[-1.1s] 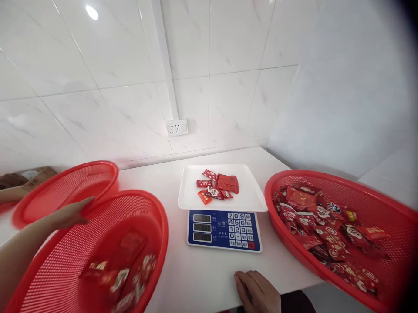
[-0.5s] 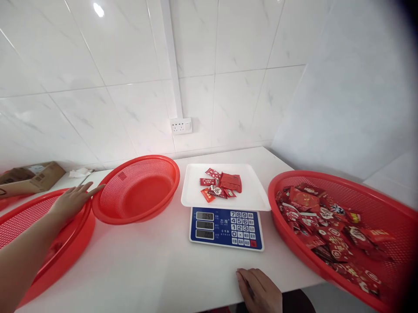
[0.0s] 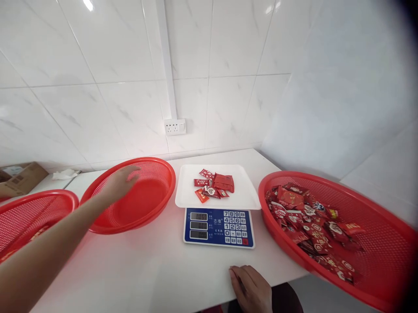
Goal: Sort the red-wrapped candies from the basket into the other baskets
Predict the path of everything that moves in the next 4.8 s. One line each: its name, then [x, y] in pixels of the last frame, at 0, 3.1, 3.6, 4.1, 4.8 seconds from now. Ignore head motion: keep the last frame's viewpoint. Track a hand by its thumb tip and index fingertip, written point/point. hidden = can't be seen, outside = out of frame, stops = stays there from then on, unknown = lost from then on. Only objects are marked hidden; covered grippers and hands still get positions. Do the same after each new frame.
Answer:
red candy with white floral pattern: [207, 174] [209, 176] [183, 173] [154, 198] [154, 198]
left hand: [137, 175]/[139, 170] [201, 183]/[210, 175] [181, 177]/[186, 170] [224, 188]/[224, 174] [172, 175]/[170, 166]

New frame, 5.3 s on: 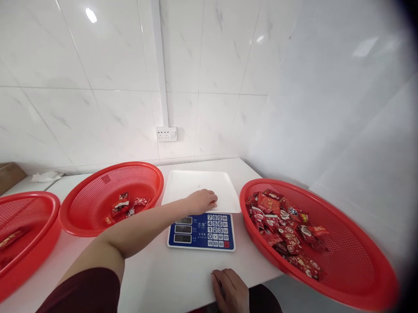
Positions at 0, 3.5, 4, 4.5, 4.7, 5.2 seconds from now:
handful of red-wrapped candies: hidden [296, 191] [205, 181] [200, 186] [197, 189] [196, 188]
right hand: [216, 276]/[212, 276] [282, 193]/[284, 188] [201, 181]/[205, 178] [203, 184]/[203, 178] [203, 187]/[200, 180] [190, 209]/[188, 195]

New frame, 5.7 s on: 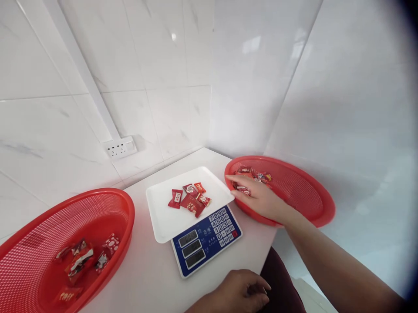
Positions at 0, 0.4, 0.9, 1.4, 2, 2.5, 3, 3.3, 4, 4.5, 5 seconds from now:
small red-wrapped candy: hidden hidden hidden hidden hidden [274, 184] [208, 196] stops
left hand: [267, 300]/[272, 291] [271, 304]/[276, 294] [269, 303]/[276, 295] [269, 298]/[276, 294] [268, 299]/[275, 295] [267, 300]/[275, 295] [271, 306]/[276, 295] outside/[284, 306] [203, 207]/[188, 189] [194, 211]/[183, 195] [212, 202]/[198, 188]
right hand: [232, 192]/[225, 179] [297, 213]/[292, 205] [312, 212]/[306, 204] [291, 215]/[282, 205] [280, 197]/[277, 193] [282, 191]/[274, 186] [229, 183]/[222, 173] [235, 225]/[232, 226] [233, 263]/[232, 270] stops

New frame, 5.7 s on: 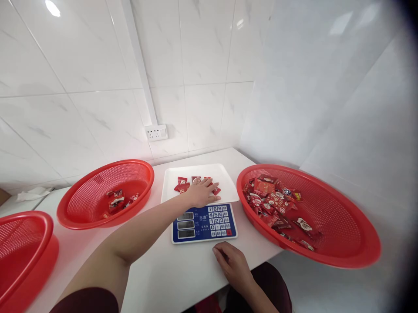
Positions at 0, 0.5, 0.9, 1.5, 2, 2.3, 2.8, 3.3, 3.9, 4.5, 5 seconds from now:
left hand: [221, 198]/[219, 185] [212, 195]/[213, 185] [212, 191]/[212, 182] [189, 190]/[185, 178] [192, 187]/[188, 177] [194, 187]/[189, 175] [188, 198]/[187, 177] [170, 250]/[169, 223] [172, 245]/[169, 223] unknown
right hand: [216, 248]/[214, 254] [216, 248]/[213, 254] [215, 248]/[213, 254] [215, 248]/[213, 254] [215, 248]/[213, 254] [215, 248]/[213, 254] [216, 249]/[214, 254] [216, 249]/[214, 254] [226, 247]/[223, 253] [300, 211]/[300, 208] [284, 198]/[284, 197]

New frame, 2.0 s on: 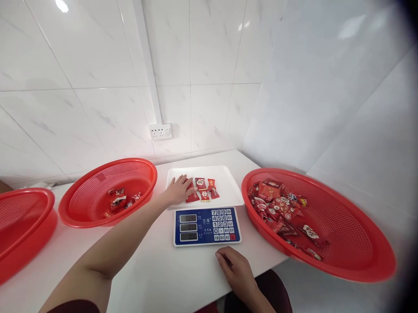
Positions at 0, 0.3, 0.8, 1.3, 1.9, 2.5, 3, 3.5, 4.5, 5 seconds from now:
shiny red-orange candy: hidden hidden hidden hidden hidden hidden hidden [289, 187] [204, 193] [204, 193]
left hand: [196, 188]/[192, 178] [198, 189]/[193, 176] [193, 200]/[192, 179] [173, 253]/[172, 225] [174, 247]/[171, 225] unknown
right hand: [218, 253]/[216, 259] [219, 253]/[216, 259] [220, 254]/[217, 259] [220, 254]/[217, 259] [231, 253]/[227, 259] [308, 218]/[307, 215] [290, 204]/[290, 202] [291, 190]/[290, 191] [297, 215]/[298, 199] [226, 258]/[230, 266]

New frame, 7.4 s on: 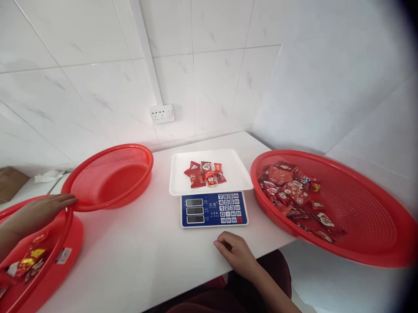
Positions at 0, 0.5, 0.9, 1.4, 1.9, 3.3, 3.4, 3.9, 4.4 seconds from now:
shiny red-orange candy: [210, 177] [210, 177] [210, 177] [210, 177] [210, 177] [210, 177] [210, 177] [209, 175] [166, 167]
red candy packet with gold print: [197, 181] [197, 181] [197, 181] [197, 181] [195, 180] [118, 196] [118, 196] [118, 196] hidden
red candy with white rectangular label: [194, 168] [194, 168] [194, 168] [194, 168] [194, 168] [191, 168] [178, 163] [135, 195] hidden

